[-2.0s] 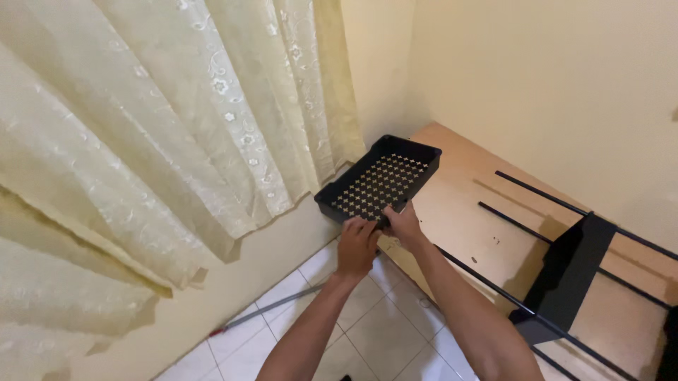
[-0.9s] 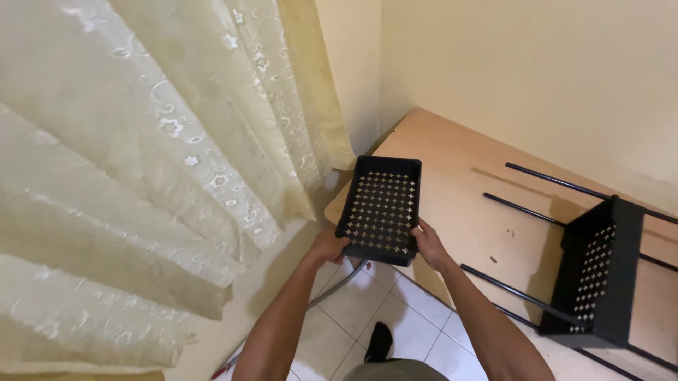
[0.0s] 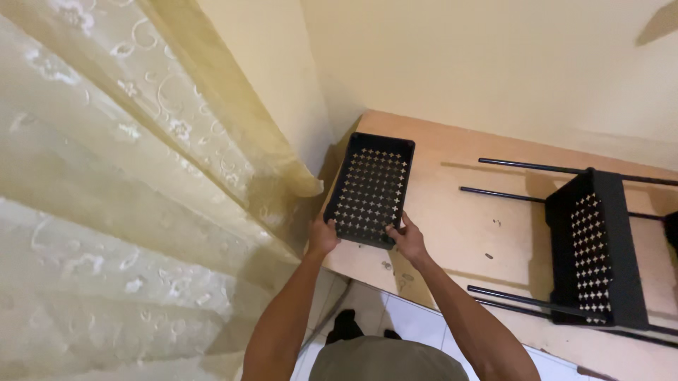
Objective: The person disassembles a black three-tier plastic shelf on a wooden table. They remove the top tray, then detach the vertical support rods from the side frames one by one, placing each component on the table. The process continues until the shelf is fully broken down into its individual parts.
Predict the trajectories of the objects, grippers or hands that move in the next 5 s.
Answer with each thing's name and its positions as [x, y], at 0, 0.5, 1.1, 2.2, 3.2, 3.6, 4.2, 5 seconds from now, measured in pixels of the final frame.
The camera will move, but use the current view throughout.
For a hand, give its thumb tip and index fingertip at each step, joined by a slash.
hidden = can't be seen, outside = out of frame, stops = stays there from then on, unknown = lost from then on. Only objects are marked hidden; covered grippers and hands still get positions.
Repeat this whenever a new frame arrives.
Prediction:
black perforated plastic tray: [371, 190] [368, 194] [371, 198] [374, 206] stops
black support rod: [536, 303] [536, 303] [536, 303] [536, 303] [536, 303] [530, 321] [547, 333] [552, 338]
black tiered plastic shelf: [646, 265] [646, 265] [646, 265] [646, 265] outside outside outside outside
left hand: [334, 221]/[327, 215] [336, 218]/[329, 215] [331, 234]/[325, 222] [376, 312]/[366, 303] [500, 304]/[496, 294] [524, 302]/[519, 295] [535, 309]/[538, 309] [539, 314]/[537, 312]
right hand: [388, 229]/[397, 209] [381, 230]/[392, 216] [388, 235]/[404, 222] [477, 259]/[473, 250] [599, 341]/[583, 316] [580, 337]/[565, 314] [570, 335]/[561, 315] [574, 340]/[561, 319]

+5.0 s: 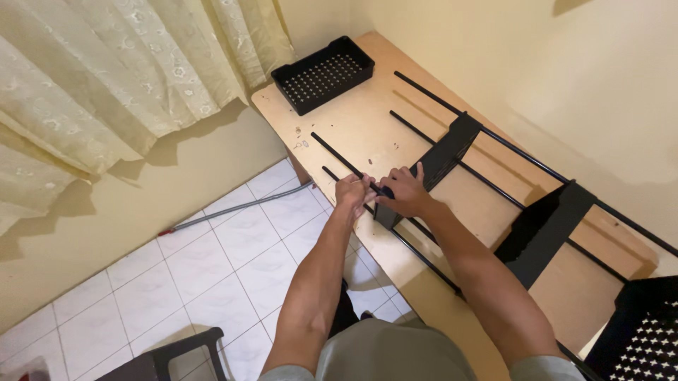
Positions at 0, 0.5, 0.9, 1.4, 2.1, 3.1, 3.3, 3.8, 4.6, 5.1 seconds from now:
left hand: [368, 175]/[370, 176] [370, 178]/[372, 177] [370, 174]/[368, 180] [369, 174]/[368, 176] [368, 172]/[366, 176] [358, 164]/[362, 165] stops

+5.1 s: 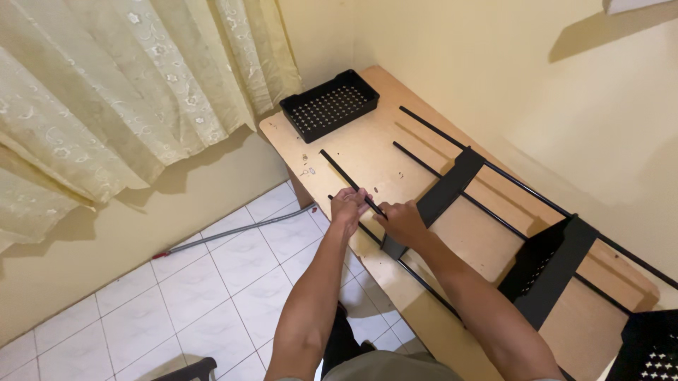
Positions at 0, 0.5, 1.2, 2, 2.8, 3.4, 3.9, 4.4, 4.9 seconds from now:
black support rod: [353, 184] [338, 179] [297, 186] [289, 189] [292, 115] [312, 105] [319, 94] [321, 87] hidden
black tiered plastic shelf: [546, 271] [544, 271] [525, 270] stops
left hand: [362, 190]/[360, 189] [351, 180]/[347, 183] [259, 170]/[258, 167] [250, 227]/[258, 226] [274, 134]/[279, 130] [288, 117]/[292, 115] [296, 103]/[296, 103] [295, 101]/[298, 98] [290, 101]/[298, 89]
right hand: [375, 217]/[384, 212] [367, 215]/[373, 205] [342, 201]/[344, 201] [276, 201]/[284, 194] [284, 133]/[292, 123] [298, 119]/[306, 117] [304, 112]/[313, 115] [305, 103]/[307, 107] [319, 130]/[322, 137]

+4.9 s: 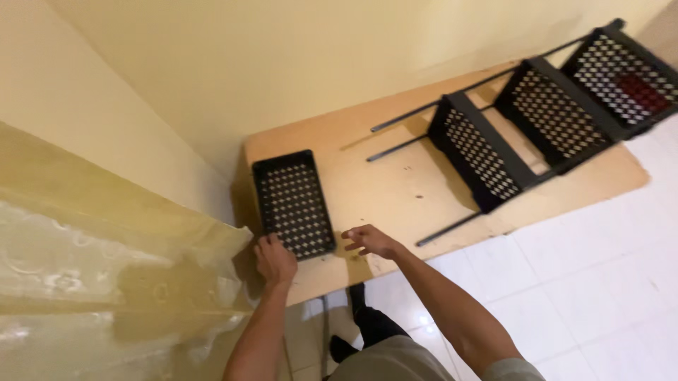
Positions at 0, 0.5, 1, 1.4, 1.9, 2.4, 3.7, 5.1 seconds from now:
black support rod: [407, 114] [407, 114] [407, 114] [407, 114] [407, 114] [407, 114] [407, 114] [423, 146]
black tiered plastic shelf: [551, 116] [551, 116] [551, 116] [551, 116] [551, 116] [551, 116] [550, 118] [566, 119]
left hand: [288, 254]/[276, 237] [368, 263]/[360, 246] [444, 282]/[440, 265] [427, 235]/[419, 222] [410, 191]/[402, 182] [427, 159]/[416, 154] [462, 119]/[442, 131] [410, 147]/[408, 142]
right hand: [349, 233]/[344, 234] [446, 260]/[440, 259] [528, 265]/[521, 261] [547, 211]/[545, 210] [543, 133]/[541, 132] [512, 100]/[508, 100] [445, 107]/[436, 104] [454, 130]/[444, 128]

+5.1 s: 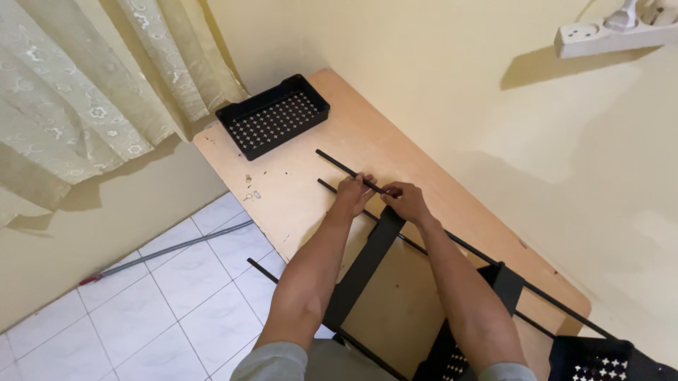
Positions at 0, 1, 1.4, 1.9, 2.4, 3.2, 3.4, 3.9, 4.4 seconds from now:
left hand: [358, 175]/[365, 173] [358, 173]/[359, 170] [357, 171]/[358, 169] [358, 171]/[356, 171] [357, 170]/[355, 171] [346, 172]/[350, 170] [354, 174]/[355, 174] [354, 171]/[353, 169] [351, 172]/[350, 168]

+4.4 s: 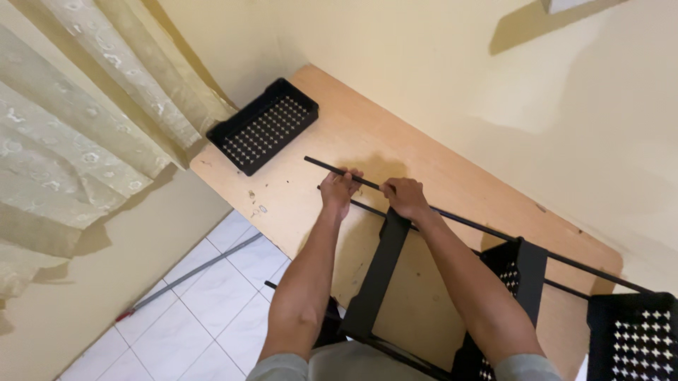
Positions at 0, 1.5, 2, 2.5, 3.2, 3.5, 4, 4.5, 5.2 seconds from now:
black support rod: [346, 175] [346, 176] [343, 172] [338, 177] [332, 207] [255, 218] [195, 233] [209, 178] [246, 124]
black tiered plastic shelf: [503, 312] [501, 311] [501, 301] [507, 304] [482, 309] stops
left hand: [349, 172]/[348, 169] [345, 169]/[340, 171] [339, 170]/[336, 169] [319, 173]/[289, 168] [283, 247]/[290, 241] [212, 269]/[223, 257] [157, 300]/[166, 278] [184, 222]/[188, 207] [220, 150]/[223, 141]
right hand: [382, 188]/[384, 189] [379, 194]/[384, 194] [382, 190]/[384, 196] [390, 183]/[389, 187] [371, 178]/[382, 167] [268, 209]/[304, 173] [199, 239]/[214, 213] [211, 200]/[216, 184] [235, 144]/[237, 147]

